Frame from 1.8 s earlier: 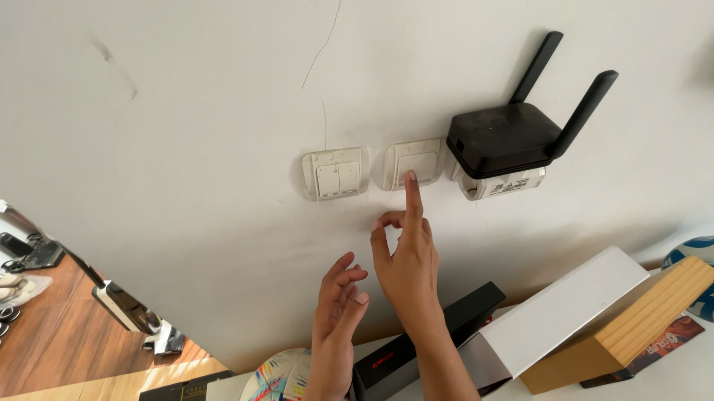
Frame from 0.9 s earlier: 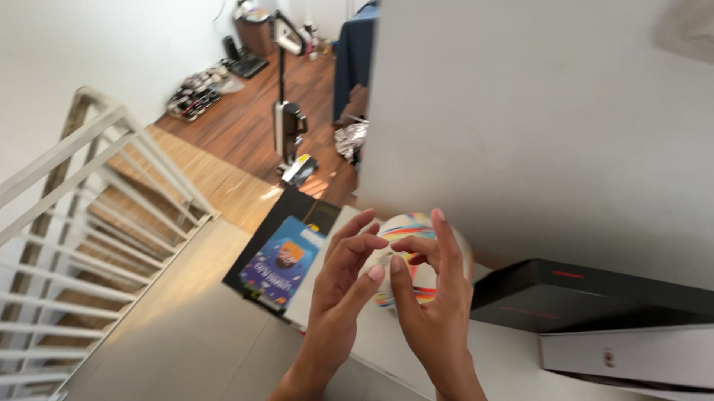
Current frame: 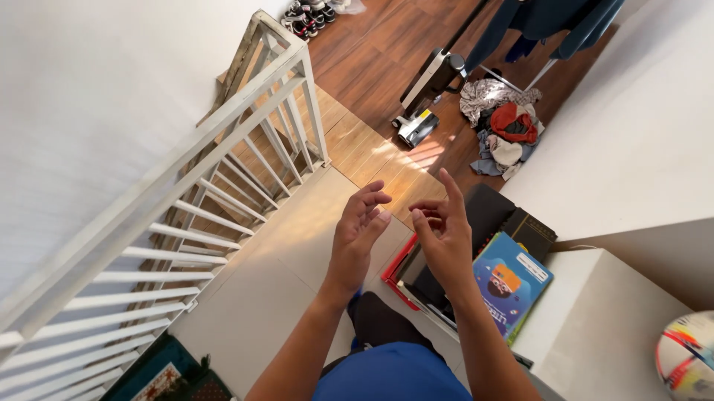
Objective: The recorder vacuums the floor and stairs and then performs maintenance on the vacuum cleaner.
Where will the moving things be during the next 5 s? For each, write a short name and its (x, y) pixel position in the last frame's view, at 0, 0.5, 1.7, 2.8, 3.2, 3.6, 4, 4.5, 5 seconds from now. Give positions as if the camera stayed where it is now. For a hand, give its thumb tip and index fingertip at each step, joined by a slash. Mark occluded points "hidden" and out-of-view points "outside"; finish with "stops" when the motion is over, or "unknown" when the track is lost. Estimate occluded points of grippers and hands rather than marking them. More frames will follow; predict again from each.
black and white upright vacuum cleaner: (434, 80) (434, 80) (449, 61) outside outside outside outside outside outside
left hand: (384, 214)/(386, 194) (369, 81)/(373, 76) outside outside outside outside outside outside outside
right hand: (416, 212)/(445, 170) (398, 99)/(411, 80) (470, 7)/(480, 15) outside outside outside outside outside outside

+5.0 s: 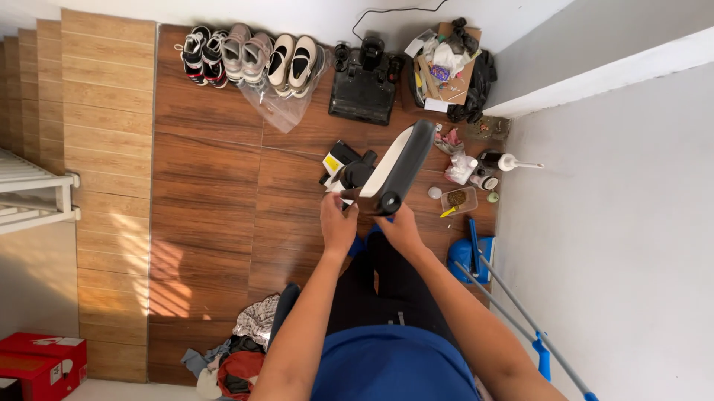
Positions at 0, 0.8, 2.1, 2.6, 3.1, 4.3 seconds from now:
black and white upright vacuum cleaner: (357, 180) (346, 175) (334, 182) (330, 188) stops
translucent dirty water tank: hidden hidden hidden (418, 170) (497, 181) (522, 176)
black tank lid with filter: hidden hidden hidden (412, 164) (487, 175) (547, 162)
left hand: (356, 203)/(342, 196) (384, 194)/(373, 185) (379, 190)/(373, 184) (418, 190)/(392, 162) (507, 192)/(498, 152) (558, 184)/(538, 137)
right hand: (374, 213)/(377, 204) (366, 169)/(366, 167) (369, 164)/(364, 163) (428, 151)/(424, 151) (488, 197)/(494, 171) (506, 173)/(524, 161)

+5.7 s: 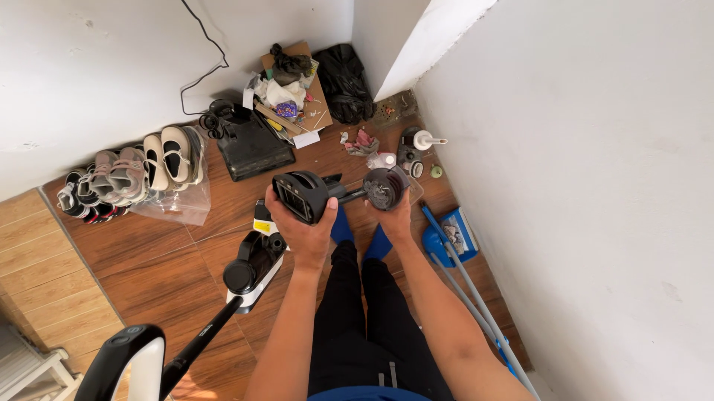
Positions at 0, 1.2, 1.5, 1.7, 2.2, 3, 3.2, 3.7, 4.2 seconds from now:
translucent dirty water tank: (385, 189) (376, 142) (379, 139) (382, 134) stops
black tank lid with filter: (301, 197) (349, 155) (356, 146) (363, 139) (369, 134) stops
left hand: (334, 202)/(278, 183) (368, 163)/(338, 141) (373, 154)/(345, 132) (380, 148)/(352, 123) (386, 143)/(360, 116) stops
right hand: (366, 203)/(393, 174) (366, 140)/(382, 143) (369, 137)/(377, 140) (371, 135)/(375, 139) stops

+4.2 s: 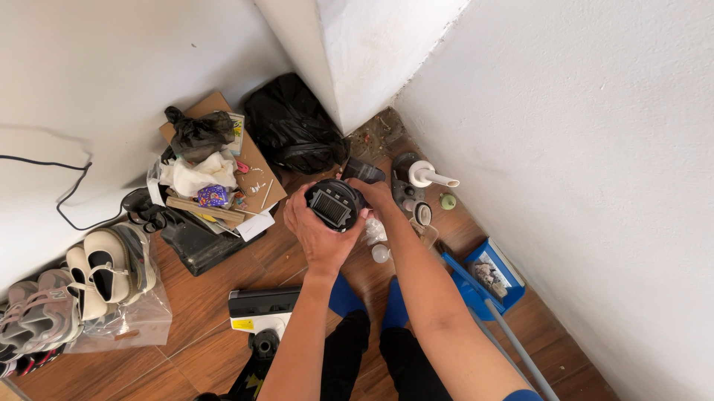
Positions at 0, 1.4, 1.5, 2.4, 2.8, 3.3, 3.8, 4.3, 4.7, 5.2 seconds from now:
translucent dirty water tank: (361, 175) (358, 178) (358, 177) (359, 177) (361, 176) (352, 194) (337, 286) (321, 371) outside outside
black tank lid with filter: (334, 205) (329, 210) (330, 210) (331, 211) (332, 213) (299, 253) outside outside outside outside
left hand: (365, 210)/(309, 185) (362, 217)/(306, 191) (361, 216)/(306, 191) (363, 217)/(307, 192) (364, 219)/(308, 194) (338, 258)/(265, 238) outside outside outside outside
right hand: (349, 182)/(351, 191) (345, 184)/(345, 192) (346, 184)/(347, 193) (345, 181)/(350, 196) (348, 176)/(355, 194) (338, 205)/(363, 179) (308, 310)/(321, 256) outside/(307, 350) outside outside

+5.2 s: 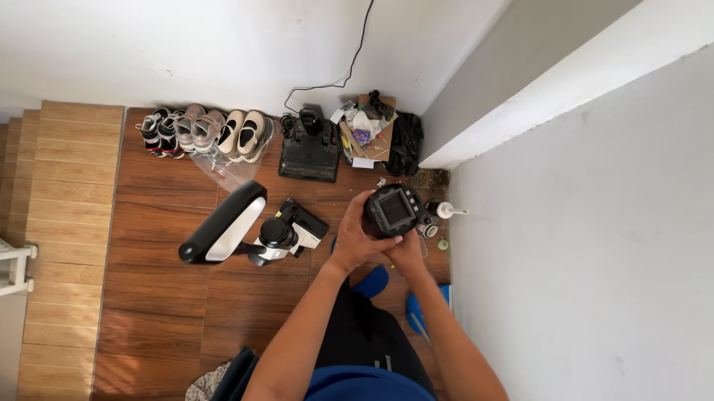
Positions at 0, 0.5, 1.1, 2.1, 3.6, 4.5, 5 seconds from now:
black and white upright vacuum cleaner: (274, 239) (274, 239) (274, 239) (274, 239) (285, 237) (256, 234) (258, 234)
translucent dirty water tank: (390, 218) (355, 233) (356, 233) (339, 234) (303, 192) (268, 199) (268, 197)
black tank lid with filter: (392, 211) (397, 228) (399, 224) (358, 226) (334, 183) hidden hidden
left hand: (400, 240)/(374, 191) (394, 259)/(387, 196) (395, 256)/(388, 190) (355, 255)/(330, 207) (257, 234)/(254, 241) (225, 248)/(219, 247) (250, 237)/(250, 234)
right hand: (377, 236)/(390, 215) (398, 268)/(393, 196) (399, 263)/(390, 192) (360, 201)/(356, 209) (322, 168)/(324, 175) (280, 169)/(283, 179) (279, 171)/(278, 184)

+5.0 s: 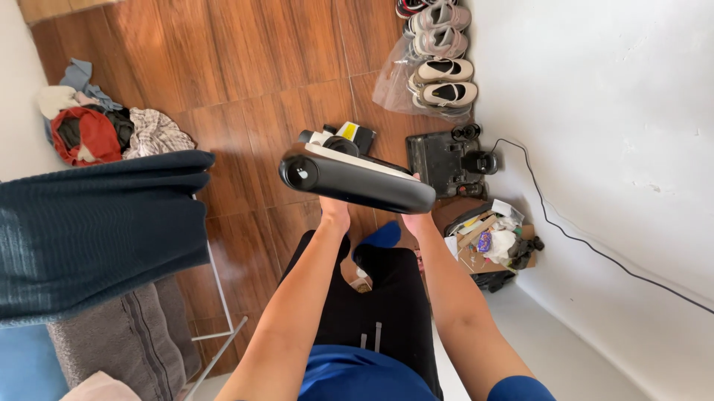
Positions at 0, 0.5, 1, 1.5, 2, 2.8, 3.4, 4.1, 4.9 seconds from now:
black and white upright vacuum cleaner: (335, 150) (350, 169) (341, 162) (338, 155) (337, 150) (333, 150) (334, 142) (313, 129) (318, 119)
translucent dirty water tank: (385, 169) (378, 181) (366, 176) (364, 171) hidden hidden hidden hidden (317, 146)
black tank lid with filter: hidden (390, 186) (375, 180) (373, 174) hidden hidden hidden hidden (326, 148)
left hand: (334, 172)/(336, 165) (330, 178)/(331, 176) (321, 184)/(325, 180) (321, 181)/(324, 175) (326, 180)/(321, 168) (328, 178)/(310, 158) (340, 120)/(336, 125) (318, 108)/(306, 99) (300, 167)/(302, 160)
right hand: (420, 177)/(403, 176) (407, 175)/(396, 176) (393, 168)/(377, 169) (385, 160)/(373, 164) (364, 151)/(366, 147) (366, 150)/(364, 149) (364, 151)/(362, 149) (345, 133)/(340, 134) (332, 139)/(328, 138)

